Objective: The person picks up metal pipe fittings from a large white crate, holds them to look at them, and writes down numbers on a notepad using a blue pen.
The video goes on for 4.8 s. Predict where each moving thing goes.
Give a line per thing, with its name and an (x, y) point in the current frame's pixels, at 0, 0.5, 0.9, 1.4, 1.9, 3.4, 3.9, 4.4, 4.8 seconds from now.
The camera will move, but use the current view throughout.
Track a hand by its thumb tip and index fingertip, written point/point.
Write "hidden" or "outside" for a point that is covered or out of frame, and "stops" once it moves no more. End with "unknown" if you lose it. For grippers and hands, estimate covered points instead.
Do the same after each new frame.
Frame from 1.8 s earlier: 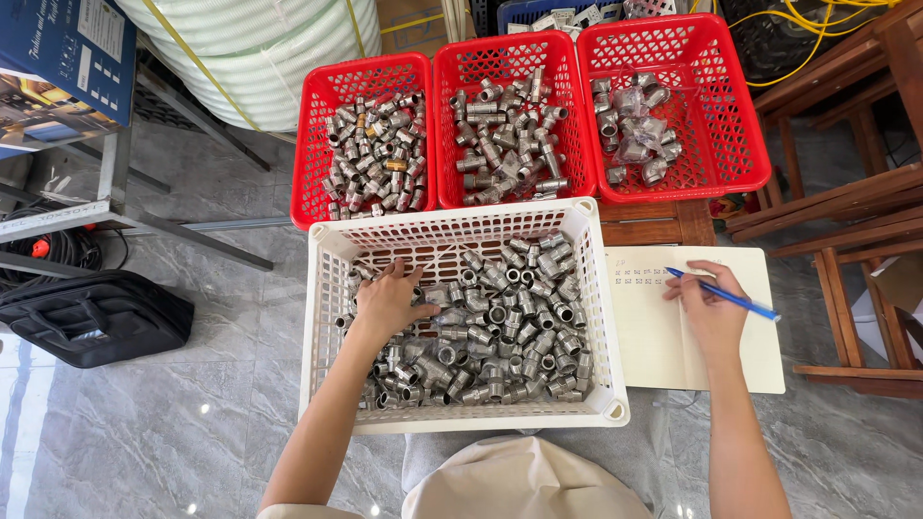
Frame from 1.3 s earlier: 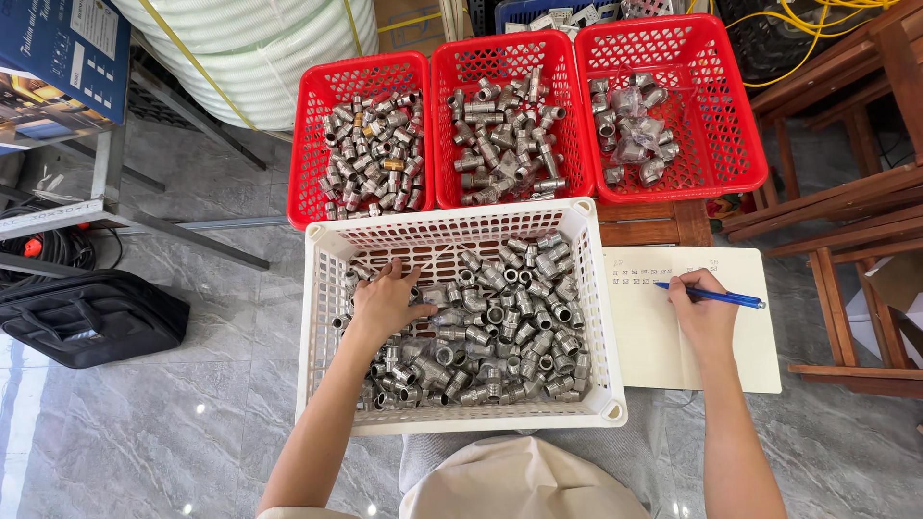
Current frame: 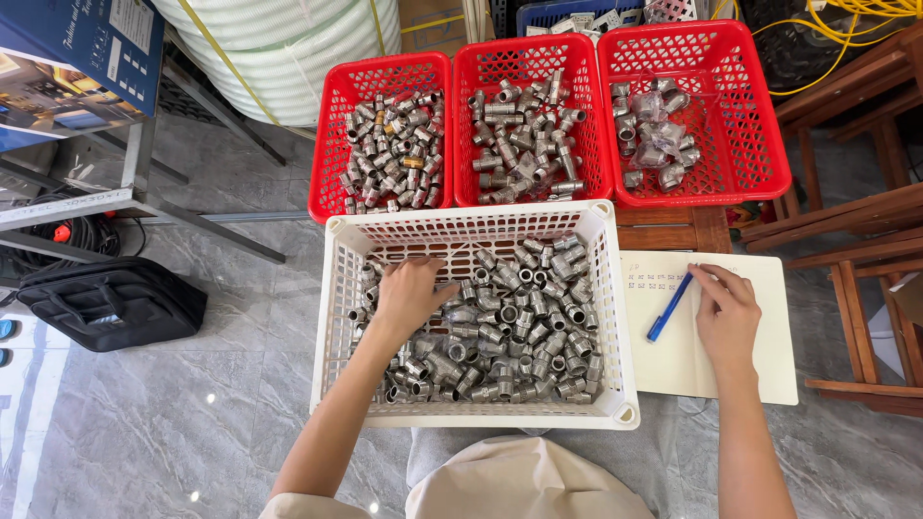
blue pen: (671, 304) (671, 304) (671, 304) (671, 304) (671, 304) (671, 304) (669, 307) (756, 307) (745, 294)
left hand: (458, 287)/(436, 274) (483, 286)/(521, 268) (496, 265)/(501, 244) (499, 254)/(503, 230) (499, 270)/(494, 242) (392, 190)/(375, 172) (452, 312)/(423, 268) stops
right hand: (705, 282)/(686, 265) (702, 279)/(697, 265) (698, 280)/(698, 267) (697, 279)/(698, 267) (701, 279)/(701, 270) (703, 281)/(701, 272) (665, 283)/(673, 265) (713, 277)/(716, 280) (696, 277)/(702, 286)

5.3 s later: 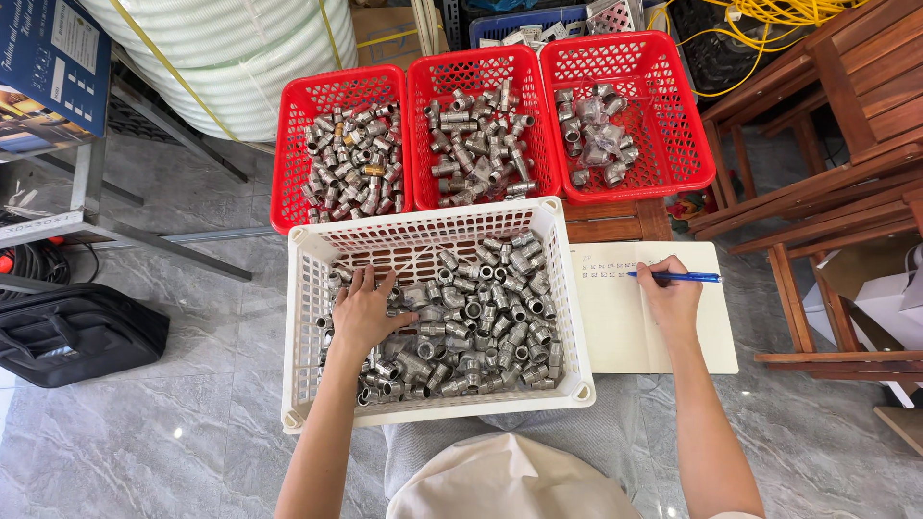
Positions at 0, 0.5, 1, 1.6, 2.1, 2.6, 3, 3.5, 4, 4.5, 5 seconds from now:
blue pen: (676, 277) (688, 277) (649, 280) (620, 280) stops
small straight metal fitting: hidden hidden hidden hidden (405, 286) (402, 273) (387, 290) (384, 278) (375, 265) (391, 269) (343, 216)
left hand: (420, 315)/(394, 272) (400, 311)/(391, 274) (343, 309)/(341, 263) (328, 297)/(342, 273) (394, 292)/(399, 267) (402, 289)/(398, 255) (374, 294)/(400, 275) (367, 270)/(398, 269) (396, 269)/(372, 255) (405, 269)/(391, 254) (352, 220)/(349, 203)
right hand: (635, 265)/(642, 272) (654, 254)/(654, 255) (655, 283)/(637, 242) (652, 265)/(634, 247) (652, 263)/(643, 242) (648, 263)/(641, 245) (646, 263)/(641, 245) (645, 261)/(640, 245) (644, 263)/(639, 251) stops

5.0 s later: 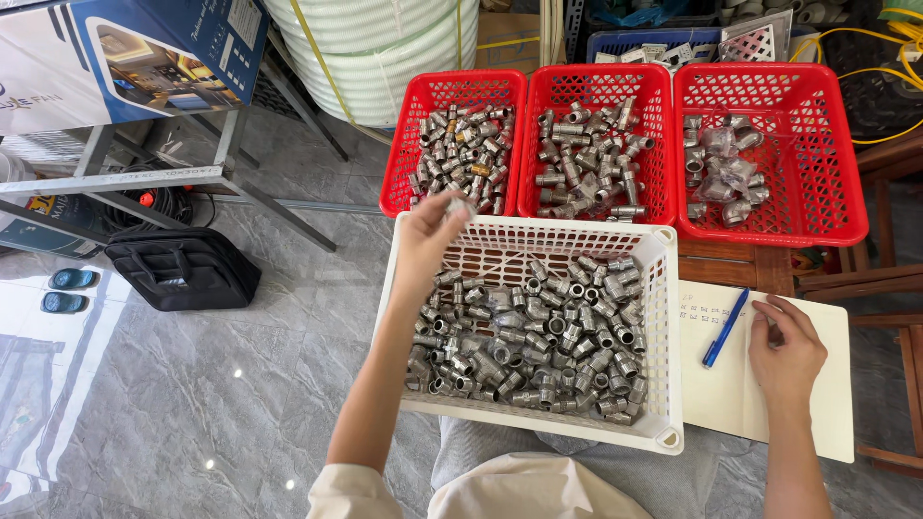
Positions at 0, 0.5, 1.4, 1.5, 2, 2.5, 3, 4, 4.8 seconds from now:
blue pen: (725, 327) (725, 327) (763, 327) (782, 320) (809, 348) (800, 347) (789, 342) (735, 338) (735, 338)
small straight metal fitting: hidden hidden hidden hidden hidden hidden hidden (538, 279) (536, 256)
left hand: (468, 214)/(467, 197) (412, 164)/(414, 152) (491, 320)/(472, 270) (492, 319)/(473, 270) (492, 319)/(474, 270) (492, 317)/(473, 269) (492, 317)/(474, 269) (540, 285)/(540, 271) (526, 258)/(548, 251)
right hand: (757, 314)/(751, 302) (757, 314)/(750, 304) (766, 322)/(757, 299) (773, 327)/(773, 305) (752, 323)/(757, 317) (748, 327)/(750, 323) (774, 313)/(775, 299) (768, 315)/(775, 295) (764, 315)/(770, 298)

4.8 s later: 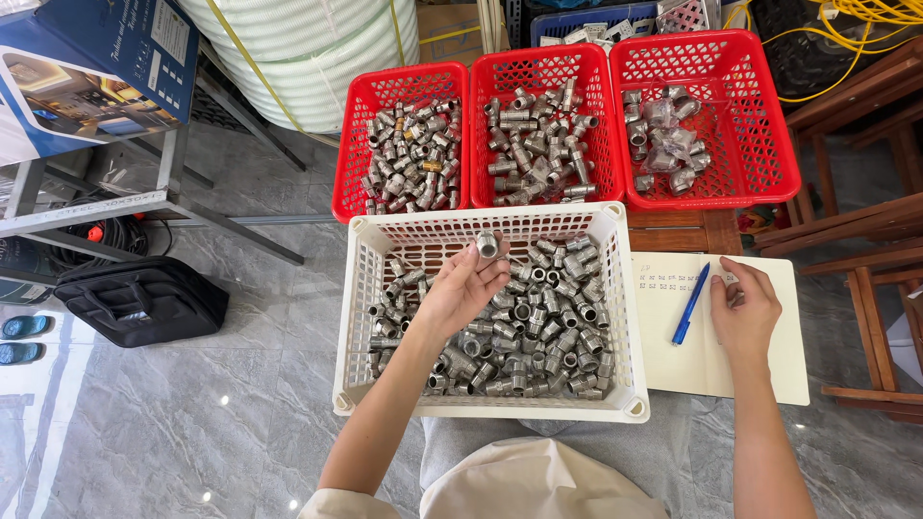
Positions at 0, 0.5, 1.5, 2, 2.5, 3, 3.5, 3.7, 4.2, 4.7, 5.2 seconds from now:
blue pen: (691, 303) (691, 303) (691, 303) (705, 310) (774, 301) (753, 307) (755, 307) (744, 303) (656, 263) hidden hidden
small straight metal fitting: (487, 247) (497, 264) hidden hidden hidden hidden hidden hidden hidden hidden hidden
left hand: (477, 250)/(499, 241) (504, 279)/(496, 254) (429, 188)/(431, 184) (462, 297)/(449, 269) (460, 302)/(449, 267) (459, 301)/(449, 268) (458, 302)/(448, 269) (456, 300)/(449, 268) (449, 290)/(449, 269) (490, 297)/(494, 288) (487, 310)/(497, 301)
right hand: (714, 277)/(718, 260) (712, 277)/(715, 261) (713, 277)/(715, 264) (705, 288)/(706, 264) (723, 277)/(717, 272) (711, 287)/(713, 292) (711, 288)/(713, 291) (719, 273)/(724, 268) (713, 276)/(707, 264) (704, 277)/(704, 272) (706, 278)/(705, 273)

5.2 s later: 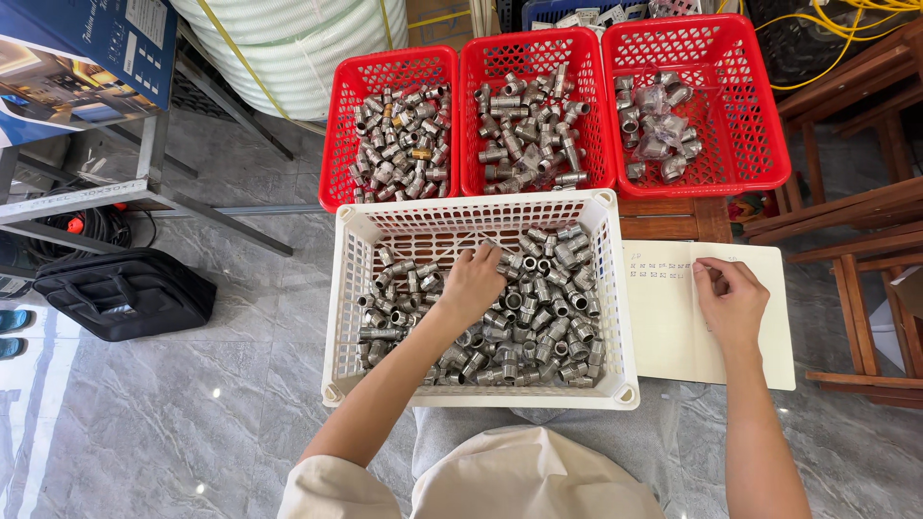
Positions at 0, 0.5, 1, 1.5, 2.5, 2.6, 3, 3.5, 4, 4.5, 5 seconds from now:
blue pen: hidden hidden hidden hidden hidden hidden hidden hidden hidden (629, 254) (762, 304)
metal elbow fitting: hidden (493, 259) (501, 265) (481, 273) (570, 199) (600, 170) (628, 175) (660, 181) stops
left hand: (477, 300)/(487, 291) (496, 275)/(491, 247) (495, 280)/(495, 238) (465, 263)/(490, 242) (583, 205)/(572, 187) (619, 177)/(605, 157) (635, 149)/(639, 132) (483, 284)/(468, 257) (488, 298)/(470, 271) stops
right hand: (695, 265)/(694, 261) (694, 264)/(694, 262) (696, 265)/(695, 262) (695, 265)/(694, 262) (699, 262)/(698, 260) (700, 263)/(699, 260) (704, 262)/(702, 261) (647, 278)/(647, 269) (612, 285)/(610, 259) (622, 283)/(619, 257) (779, 286)/(752, 290)

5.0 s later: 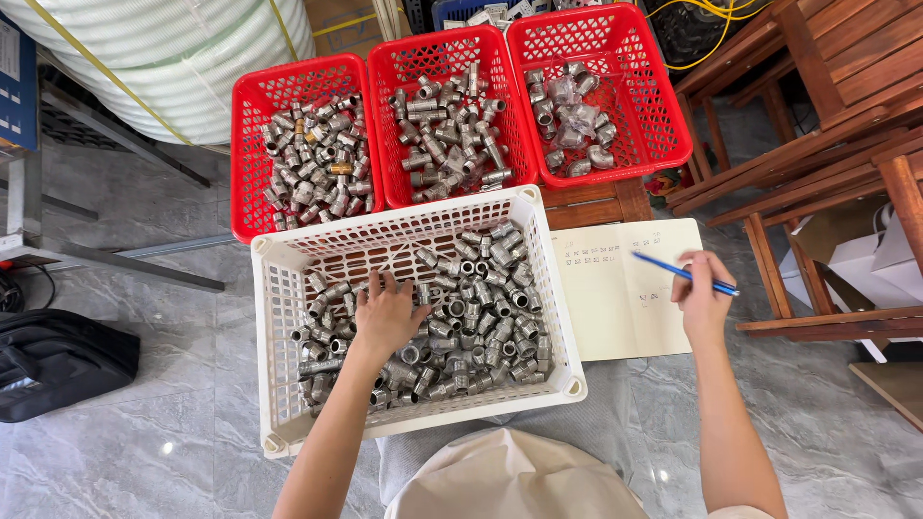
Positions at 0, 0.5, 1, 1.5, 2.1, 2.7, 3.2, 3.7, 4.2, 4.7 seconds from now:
blue pen: (685, 274) (710, 319) (708, 320) (710, 321) (629, 287) (623, 278) stops
left hand: (431, 306)/(409, 282) (432, 307)/(411, 283) (431, 307)/(410, 283) (431, 306)/(409, 283) (430, 310)/(412, 285) (416, 302)/(412, 274) (418, 278)/(421, 255) (479, 430)/(447, 400) (457, 408)/(435, 405) (469, 433)/(441, 394)
right hand: (696, 255)/(674, 263) (657, 302)/(657, 297) (663, 300)/(670, 310) (665, 297)/(669, 306) (638, 268)/(615, 259) (631, 264)/(627, 244) (623, 261)/(622, 246) stops

